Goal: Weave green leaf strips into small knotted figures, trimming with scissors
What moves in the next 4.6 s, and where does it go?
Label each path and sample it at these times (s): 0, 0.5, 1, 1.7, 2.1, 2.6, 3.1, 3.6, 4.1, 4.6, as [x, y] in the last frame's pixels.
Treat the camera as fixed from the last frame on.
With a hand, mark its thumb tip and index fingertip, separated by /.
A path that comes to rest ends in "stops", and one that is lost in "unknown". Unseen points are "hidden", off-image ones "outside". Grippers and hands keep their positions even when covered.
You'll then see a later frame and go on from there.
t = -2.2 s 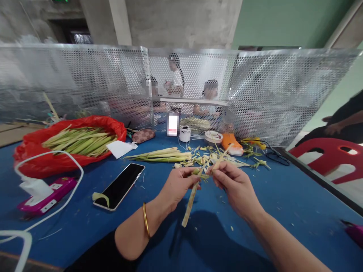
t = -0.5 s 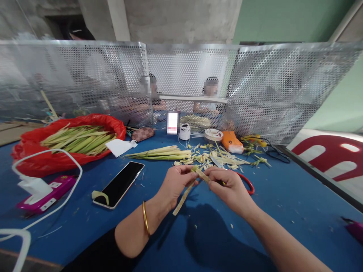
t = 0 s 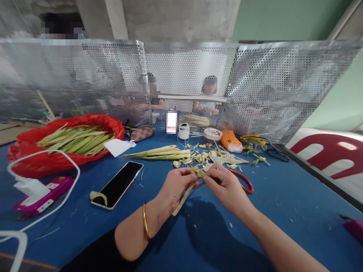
knotted green leaf strip figure: [197, 173] [199, 177] [209, 187] [218, 203] [203, 185] [203, 183] [196, 175] [193, 177] [193, 169] [197, 172]
left hand: [202, 176]/[200, 172] [206, 182]/[203, 178] [210, 198]/[213, 196] [220, 207]/[229, 209] [206, 177]/[210, 182] [204, 176]/[204, 181] [201, 175]/[197, 172] [200, 175]/[198, 171] [194, 167]/[193, 164] [200, 169]/[202, 170]
right hand: [205, 176]/[211, 188] [203, 178]/[210, 190] [204, 173]/[211, 181] [218, 160]/[219, 167] [213, 187]/[215, 192] [214, 170]/[215, 176] [206, 186]/[199, 171] [198, 200]/[198, 206] [200, 175]/[201, 176] [190, 186]/[193, 194]

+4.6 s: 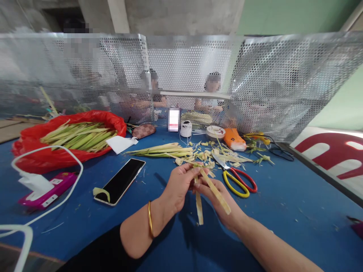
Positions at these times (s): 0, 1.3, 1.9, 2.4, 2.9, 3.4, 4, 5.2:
knotted green leaf strip figure: [200, 170] [200, 165] [203, 176] [204, 180] [202, 182] [209, 192] [212, 199] [202, 168]
left hand: [203, 167]/[205, 167] [200, 164]/[202, 159] [210, 175]/[208, 174] [211, 181]/[209, 179] [207, 185]/[205, 185] [218, 188]/[218, 200] [217, 200]/[215, 210] [210, 172]/[206, 168]
right hand: [193, 183]/[196, 192] [194, 189]/[196, 201] [208, 175]/[208, 180] [209, 177]/[214, 184] [210, 174]/[215, 180] [203, 175]/[208, 183] [207, 172]/[211, 180] [201, 177]/[202, 192]

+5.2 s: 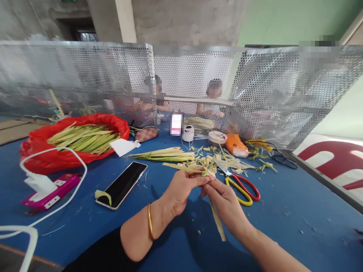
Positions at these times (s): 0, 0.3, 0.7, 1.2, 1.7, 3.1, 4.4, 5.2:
knotted green leaf strip figure: [205, 174] [202, 175] [204, 173] [205, 178] [209, 180] [211, 178] [211, 180] [209, 182]
left hand: [213, 179]/[209, 174] [209, 174]/[207, 177] [211, 177]/[209, 175] [209, 181]/[207, 181] [210, 183]/[218, 168] [216, 181]/[211, 180] [217, 182]/[216, 175] [214, 189]/[217, 178]
right hand: [204, 183]/[205, 198] [201, 190]/[203, 206] [209, 175]/[206, 179] [209, 183]/[209, 188] [214, 185]/[214, 193] [214, 173]/[215, 184] [212, 172]/[212, 179] [207, 182]/[205, 180]

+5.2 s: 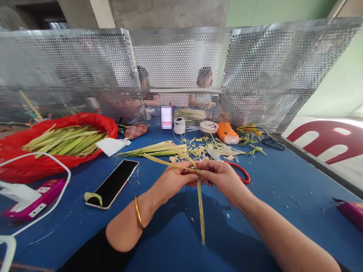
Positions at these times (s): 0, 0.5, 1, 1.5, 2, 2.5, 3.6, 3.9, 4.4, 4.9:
knotted green leaf strip figure: [197, 172] [195, 174] [197, 176] [196, 178] [194, 171] [194, 172] [194, 169] [199, 182] [205, 192] [195, 174]
left hand: [202, 178]/[206, 167] [197, 172]/[202, 164] [199, 177]/[197, 176] [196, 177]/[195, 181] [198, 172]/[196, 176] [198, 169]/[198, 170] [197, 176]/[201, 169] [204, 188]/[203, 186] [208, 201]/[204, 202] [199, 180]/[202, 177]
right hand: [195, 172]/[194, 171] [194, 176]/[194, 173] [194, 178]/[199, 176] [195, 178]/[198, 177] [192, 171]/[201, 180] [193, 172]/[202, 178] [200, 168]/[199, 172] [198, 174]/[195, 175] [196, 177]/[201, 184] [197, 173]/[203, 182]

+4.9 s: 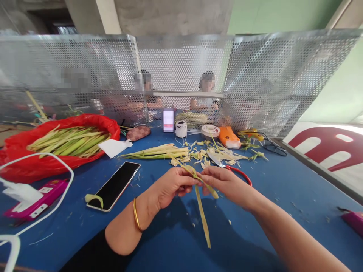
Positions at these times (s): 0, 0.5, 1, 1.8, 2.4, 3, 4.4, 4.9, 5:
knotted green leaf strip figure: [197, 178] [195, 177] [193, 176] [193, 179] [196, 178] [196, 177] [200, 187] stops
left hand: [201, 184]/[204, 181] [200, 179]/[200, 178] [195, 171]/[198, 175] [201, 173]/[194, 178] [201, 172]/[197, 178] [200, 170]/[197, 179] [206, 184]/[208, 189] [203, 175]/[209, 187] [206, 180]/[208, 189]
right hand: [199, 177]/[205, 186] [203, 179]/[208, 187] [205, 177]/[212, 184] [196, 178]/[199, 179] [198, 178]/[199, 180] [198, 176]/[200, 179] [200, 173]/[204, 178] [203, 169]/[206, 176] [203, 170]/[205, 175]

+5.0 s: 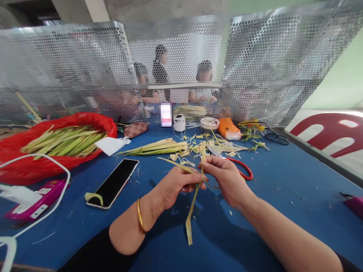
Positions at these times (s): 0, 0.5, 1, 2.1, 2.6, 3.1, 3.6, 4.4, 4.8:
knotted green leaf strip figure: [201, 179] [200, 172] [192, 167] [190, 169] [196, 173] [201, 172] [198, 172] [196, 167] [196, 168]
left hand: [205, 174]/[207, 182] [201, 168]/[206, 172] [198, 164]/[198, 162] [194, 162]/[192, 166] [204, 172]/[201, 182] [198, 161]/[200, 168] [204, 173]/[203, 169] [198, 173]/[199, 167] [197, 167]/[198, 171]
right hand: [201, 163]/[204, 169] [208, 156]/[208, 159] [193, 174]/[195, 179] [197, 172]/[202, 183] [199, 167]/[200, 169] [202, 161]/[208, 165] [201, 163]/[206, 170] [196, 170]/[196, 164] [196, 173]/[196, 165]

